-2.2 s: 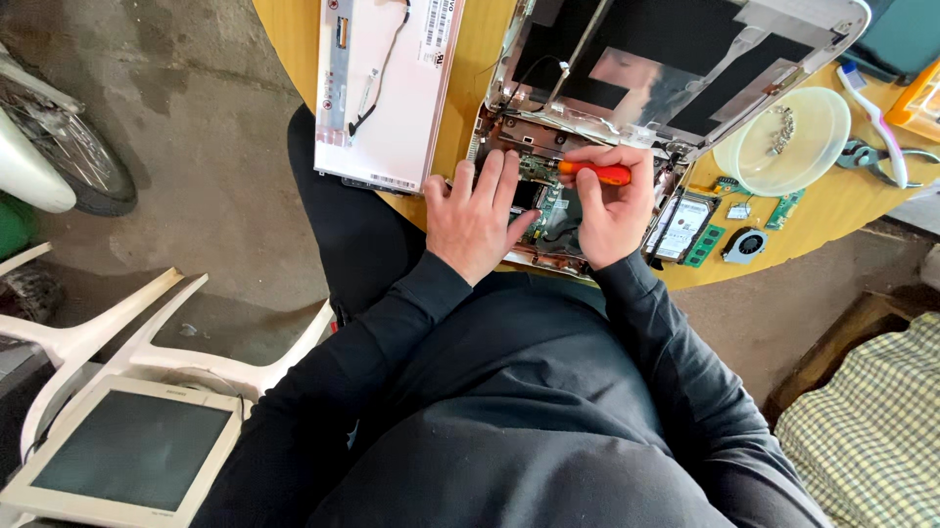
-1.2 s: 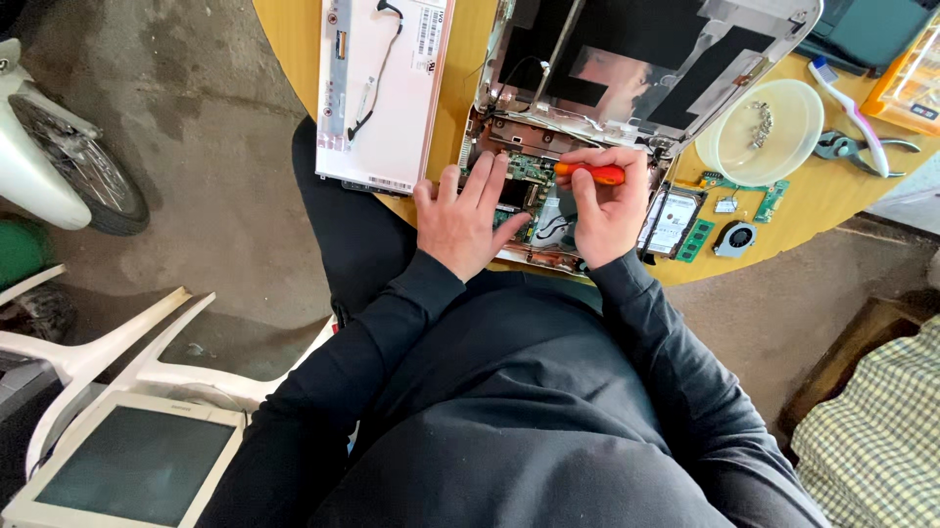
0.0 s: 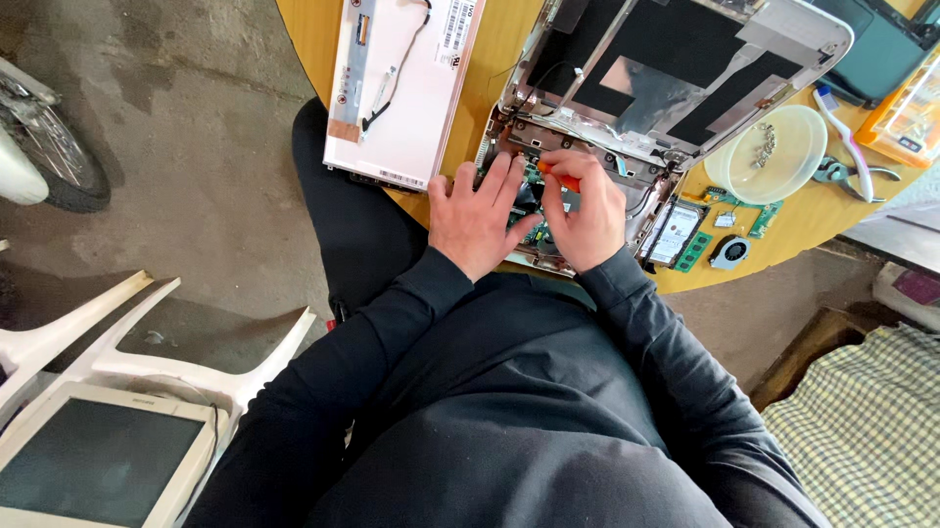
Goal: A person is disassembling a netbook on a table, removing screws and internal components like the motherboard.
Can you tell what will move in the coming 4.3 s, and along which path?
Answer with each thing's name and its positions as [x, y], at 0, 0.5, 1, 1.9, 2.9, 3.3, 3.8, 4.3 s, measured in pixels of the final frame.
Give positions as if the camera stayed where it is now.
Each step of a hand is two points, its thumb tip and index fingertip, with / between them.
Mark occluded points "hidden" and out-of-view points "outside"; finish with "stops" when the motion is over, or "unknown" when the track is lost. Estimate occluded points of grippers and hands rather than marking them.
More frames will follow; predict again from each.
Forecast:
red and orange screwdriver: [560, 176] [547, 166] [539, 160] hidden [531, 163] [528, 163] stops
right hand: [550, 173]/[556, 175] [548, 175]/[549, 166] [546, 163]/[567, 173] [538, 158]/[549, 169] [550, 164]/[556, 167] [543, 167]/[549, 168] [541, 177]/[549, 178] [525, 184]/[540, 156]

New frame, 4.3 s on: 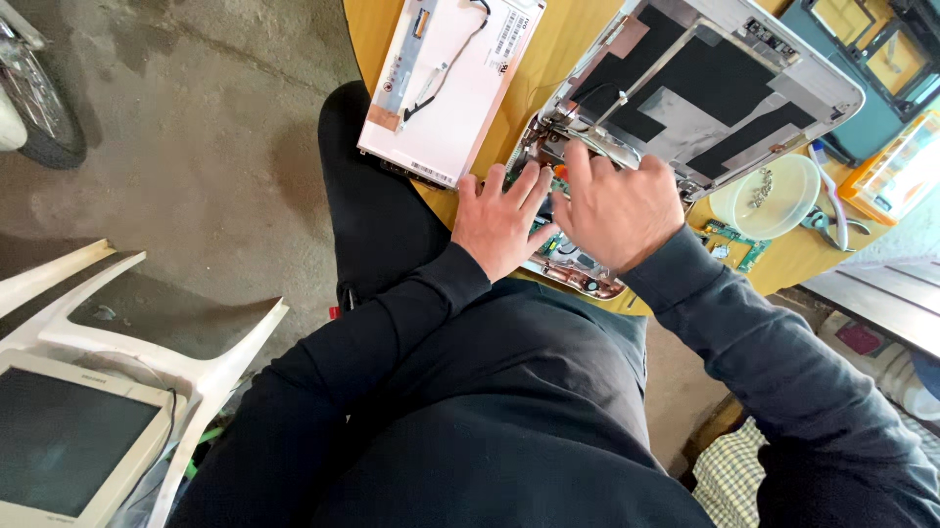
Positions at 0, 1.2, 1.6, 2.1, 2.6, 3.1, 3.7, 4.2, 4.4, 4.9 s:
red and orange screwdriver: [561, 172] [565, 172] [570, 172] [575, 170] [571, 176] [565, 169] [567, 172] [562, 172] [579, 193] [619, 240]
left hand: [559, 223]/[545, 171] [560, 221]/[545, 171] [562, 222]/[544, 171] [562, 222]/[546, 170] [560, 223]/[546, 170] [560, 222]/[544, 171] [558, 223]/[544, 170] [555, 223]/[542, 172] [556, 222]/[541, 173] [473, 226]/[474, 183]
right hand: [560, 190]/[578, 165] [565, 177]/[587, 176] [558, 179]/[591, 158] [567, 177]/[594, 158] [557, 183]/[589, 174] [570, 175]/[592, 179] [561, 176]/[583, 169] [555, 180]/[579, 171] [561, 179]/[576, 172] [637, 235]/[637, 232]

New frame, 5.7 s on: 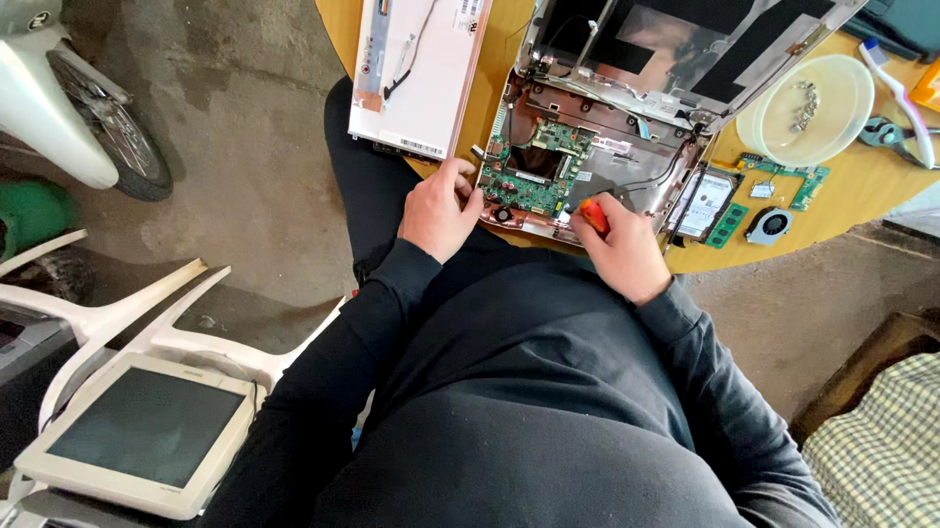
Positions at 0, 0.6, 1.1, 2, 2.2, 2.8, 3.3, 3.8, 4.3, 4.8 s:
red and orange screwdriver: [593, 214] [680, 213] [847, 198] [881, 168] [875, 150] [865, 142] [866, 147] [883, 152] [871, 161] [813, 193]
tiny silver screw: hidden hidden hidden hidden hidden hidden hidden [843, 124] [810, 134] [731, 181]
left hand: [477, 195]/[471, 173] [471, 195]/[458, 167] [485, 188]/[459, 169] [484, 192]/[454, 175] [485, 192]/[454, 177] [489, 194]/[457, 178] [493, 194]/[457, 180] [497, 194]/[461, 178] [501, 194]/[466, 180] [505, 190]/[473, 177]
right hand: [579, 224]/[584, 219] [660, 213]/[661, 239] [850, 188]/[852, 186] [881, 158]/[891, 155] [863, 139]/[880, 135] [857, 131]/[871, 127] [857, 137]/[872, 133] [884, 147]/[891, 140] [885, 159]/[879, 152] [844, 193]/[826, 181]

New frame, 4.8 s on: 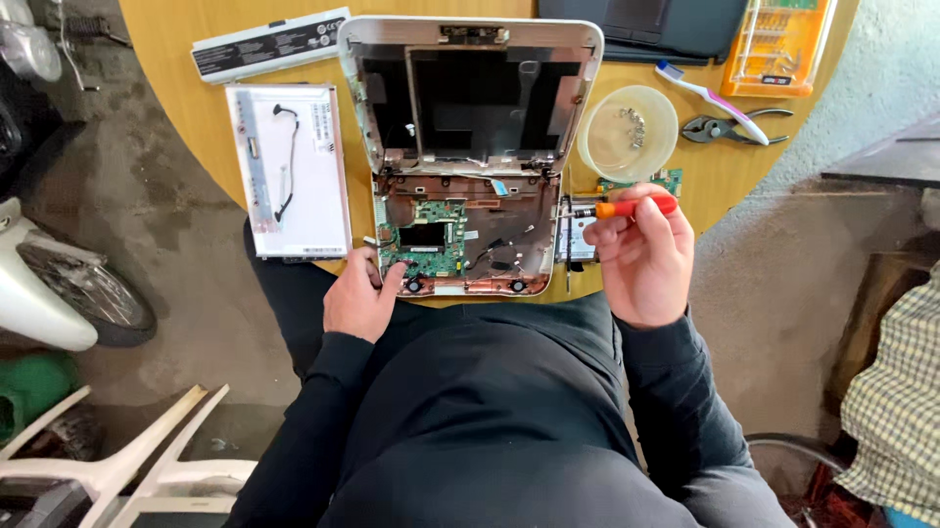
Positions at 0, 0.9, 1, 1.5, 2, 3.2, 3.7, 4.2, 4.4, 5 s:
red and orange screwdriver: [624, 208] [431, 281] [425, 284] [425, 286] [415, 291] [423, 286] stops
left hand: [399, 266]/[373, 260] [384, 285]/[377, 263] [386, 287]/[377, 263] [389, 282]/[375, 261] [386, 284]/[374, 261] [388, 284]/[375, 261] [386, 282]/[374, 262] [388, 281]/[375, 261] [381, 282]/[366, 266] [387, 282]/[382, 282]
right hand: [645, 203]/[631, 195] [422, 288]/[420, 280] [416, 290]/[413, 283] [415, 290]/[414, 290] [419, 302]/[412, 309] [431, 293]/[425, 304] stops

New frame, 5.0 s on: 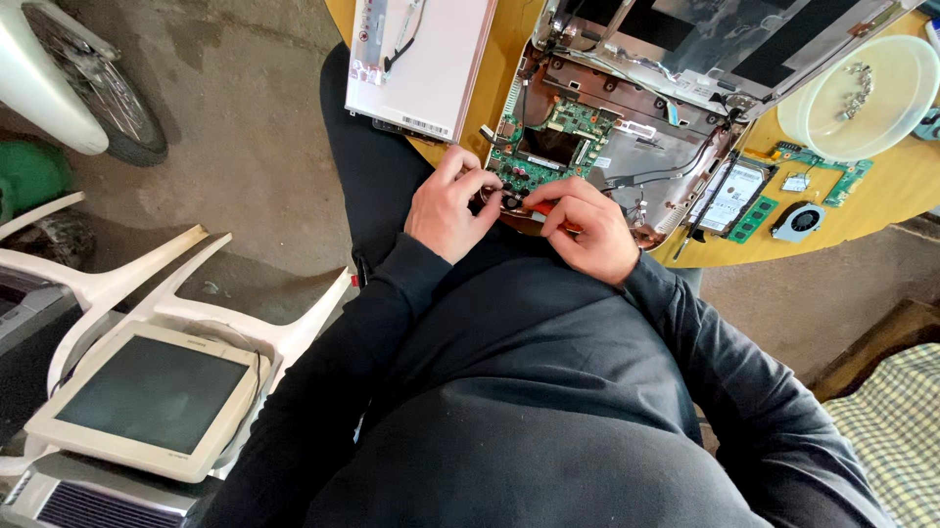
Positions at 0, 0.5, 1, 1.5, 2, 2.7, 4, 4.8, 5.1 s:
red and orange screwdriver: [546, 210] [569, 201] [600, 187] [605, 201] [624, 237] [619, 250] [616, 246] [608, 249] [607, 251]
tiny silver screw: hidden hidden hidden [531, 211] [542, 225] [538, 234] [543, 227] stops
left hand: [496, 190]/[492, 189] [509, 189]/[498, 197] [529, 188]/[533, 192] [529, 207]/[525, 203] [539, 233]/[523, 219] [541, 247]/[521, 233] [540, 235]/[543, 220] [535, 222]/[534, 221] [534, 221]/[532, 219]
right hand: [546, 218]/[543, 233] [558, 205]/[571, 199] [591, 195]/[616, 161] [595, 211]/[624, 183] [606, 245]/[642, 228] [600, 256]/[634, 241] [597, 251]/[631, 237] [588, 254]/[622, 241] [584, 254]/[619, 242]

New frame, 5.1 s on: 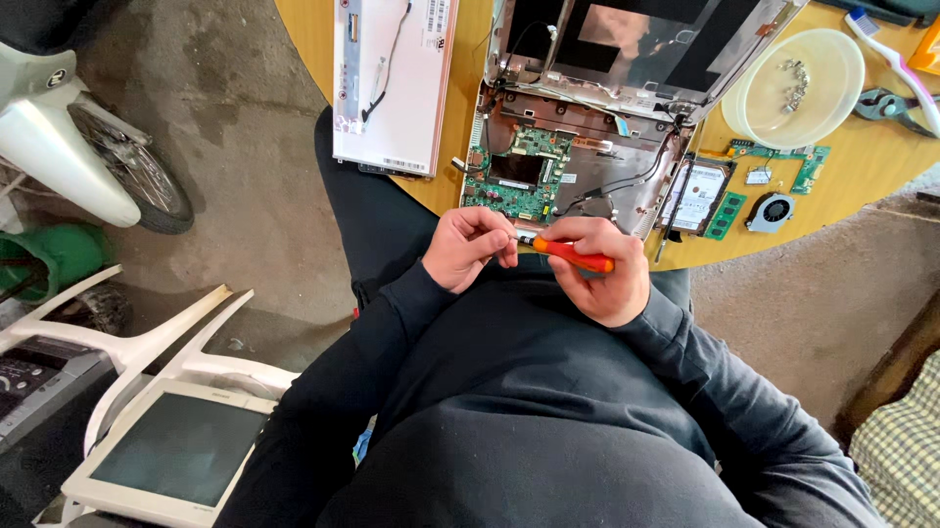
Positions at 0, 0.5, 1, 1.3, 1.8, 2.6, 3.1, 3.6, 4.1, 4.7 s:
red and orange screwdriver: [568, 254] [570, 249] [506, 239] [478, 234] [474, 233] [475, 232] [474, 230] [475, 228] [477, 238] hidden
left hand: [509, 238]/[508, 237] [502, 231]/[508, 223] [468, 218]/[457, 194] [467, 215]/[460, 190] [470, 215]/[461, 193] [469, 214]/[461, 193] [470, 214]/[462, 193] [473, 211]/[461, 193] [472, 208]/[460, 194] [473, 203]/[461, 191]
right hand: [549, 259]/[578, 244] [551, 254]/[579, 240] [496, 241]/[498, 233] [472, 249]/[469, 241] [470, 248]/[466, 246] [470, 251]/[471, 244] [470, 249]/[469, 242] [471, 247]/[469, 241] [466, 239]/[468, 235] [461, 239]/[476, 240]

